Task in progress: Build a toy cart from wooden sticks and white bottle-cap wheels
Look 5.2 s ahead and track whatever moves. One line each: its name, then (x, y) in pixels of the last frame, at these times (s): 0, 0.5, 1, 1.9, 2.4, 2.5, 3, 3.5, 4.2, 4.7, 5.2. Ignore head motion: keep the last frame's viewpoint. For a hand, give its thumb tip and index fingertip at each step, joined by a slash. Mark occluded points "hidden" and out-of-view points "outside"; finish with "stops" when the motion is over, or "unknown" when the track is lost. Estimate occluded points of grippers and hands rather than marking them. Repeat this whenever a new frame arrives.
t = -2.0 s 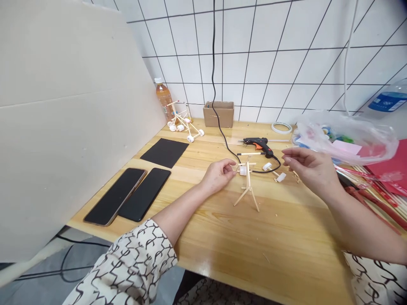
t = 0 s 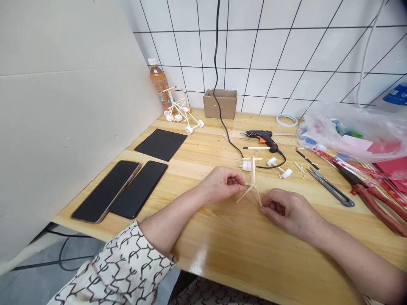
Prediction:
wooden stick cart frame with one wheel: (253, 176) (254, 177) (254, 177) (255, 175) (248, 168) (243, 165) (242, 153) (252, 160) (253, 160) (253, 161) (252, 156)
stick axle with two white bottle-cap wheels: (279, 168) (279, 168) (279, 168) (280, 168) (294, 175) (301, 179) (268, 198) (255, 197) stops
left hand: (245, 189)/(245, 190) (241, 191)/(243, 191) (240, 184)/(238, 184) (248, 167)/(251, 161) (244, 157)/(245, 156) (241, 154)/(241, 153) (237, 145)/(235, 144) (246, 150)/(245, 150) (247, 151)/(247, 149) (244, 152)/(247, 149) (243, 148)/(245, 145)
right hand: (266, 209)/(267, 212) (268, 201)/(268, 207) (271, 199)/(272, 206) (284, 176)/(283, 172) (303, 176)/(298, 176) (307, 177)/(304, 180) (281, 202)/(276, 198) (267, 202)/(260, 195) (266, 192)/(266, 198) (265, 191)/(266, 198) (270, 176)/(265, 180)

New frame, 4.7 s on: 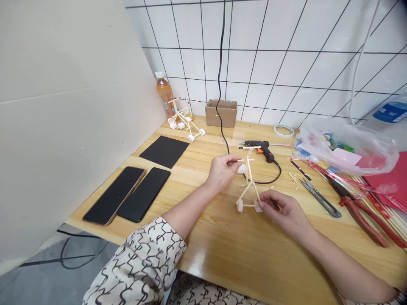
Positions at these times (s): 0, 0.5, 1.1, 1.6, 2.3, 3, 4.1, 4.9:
wooden stick cart frame with one wheel: (249, 172) (248, 168) (237, 164) (237, 165) (237, 165) (238, 166) (235, 163) (236, 162)
left hand: (241, 163)/(244, 161) (240, 160)/(242, 157) (229, 156)/(232, 154) (228, 171)/(228, 168) (234, 186)/(233, 189) (234, 186)/(234, 189) (230, 181)/(231, 183) (233, 181)/(231, 178)
right hand: (257, 202)/(259, 207) (262, 188)/(259, 190) (246, 183)/(245, 183) (246, 186)/(245, 187) (246, 185)/(245, 188) (246, 177)/(244, 176) (231, 164)/(237, 164) (232, 163)/(239, 164)

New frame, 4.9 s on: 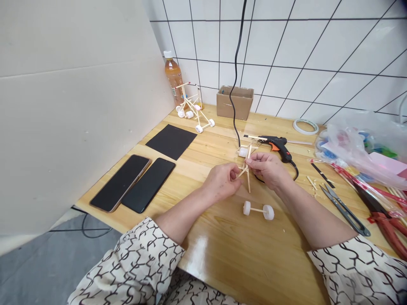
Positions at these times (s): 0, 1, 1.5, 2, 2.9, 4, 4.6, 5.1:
left hand: (242, 181)/(240, 177) (245, 171)/(249, 171) (245, 170)/(249, 171) (245, 171)/(249, 167) (245, 170)/(249, 171) (245, 172)/(244, 171) (242, 168)/(243, 168) (245, 168)/(243, 170)

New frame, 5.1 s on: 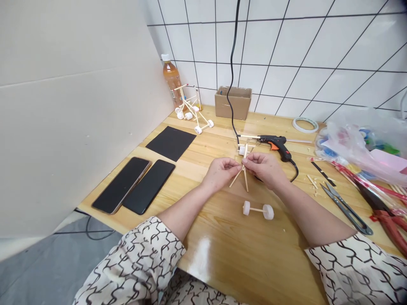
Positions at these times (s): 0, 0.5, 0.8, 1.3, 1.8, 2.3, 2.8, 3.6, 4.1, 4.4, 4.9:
stick axle with two white bottle-cap wheels: (257, 210) (257, 210) (257, 210) (257, 210) (257, 210) (257, 210) (257, 210) (251, 199) (251, 196) stops
left hand: (244, 168)/(241, 170) (244, 168)/(241, 169) (245, 168)/(240, 168) (246, 166)/(240, 168) (242, 177)/(239, 174) (242, 180)/(243, 178) (245, 182)/(245, 180) (245, 179)/(245, 178) (247, 177)/(247, 175) (249, 177)/(248, 175) (251, 178)/(250, 175)
right hand: (238, 162)/(245, 165) (237, 161)/(245, 165) (237, 161)/(244, 165) (238, 161)/(243, 165) (248, 173)/(249, 175) (247, 181)/(248, 184) (249, 182)/(250, 184) (262, 207)/(258, 201) (262, 203)/(258, 198) (263, 202)/(260, 197) (260, 200)/(260, 192)

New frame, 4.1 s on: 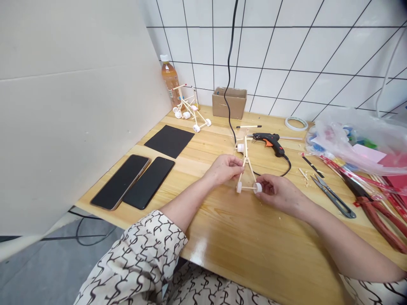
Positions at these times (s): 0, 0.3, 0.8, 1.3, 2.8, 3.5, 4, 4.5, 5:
wooden stick cart frame with one wheel: (245, 152) (247, 151) (248, 152) (248, 152) (249, 155) (250, 155) (251, 153) (258, 156) (258, 154)
left hand: (244, 170)/(244, 168) (247, 170)/(245, 168) (248, 170)/(247, 167) (250, 175)/(246, 168) (239, 191)/(241, 187) (245, 186)/(241, 188) (245, 181)/(241, 183) (243, 176)/(240, 178) (242, 173)/(241, 174)
right hand: (259, 194)/(255, 190) (259, 193)/(257, 189) (257, 190)/(256, 184) (251, 172)/(252, 175) (248, 179)/(249, 182) (250, 179)/(250, 182) (249, 178)/(250, 181) (256, 155)/(256, 162) (253, 152)/(257, 161)

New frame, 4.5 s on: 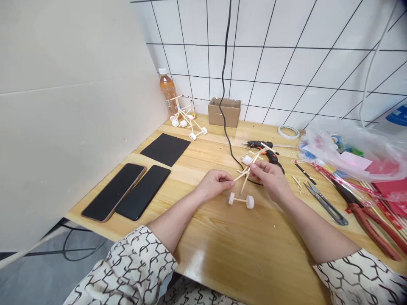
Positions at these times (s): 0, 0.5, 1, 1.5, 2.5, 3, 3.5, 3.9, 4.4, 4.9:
left hand: (238, 184)/(235, 186) (237, 181)/(236, 182) (240, 174)/(238, 170) (248, 177)/(244, 172) (247, 177)/(248, 174) (242, 178)/(241, 176) (244, 180)/(241, 180) (236, 206)/(234, 190) (231, 205)/(235, 198) (238, 196)/(238, 194)

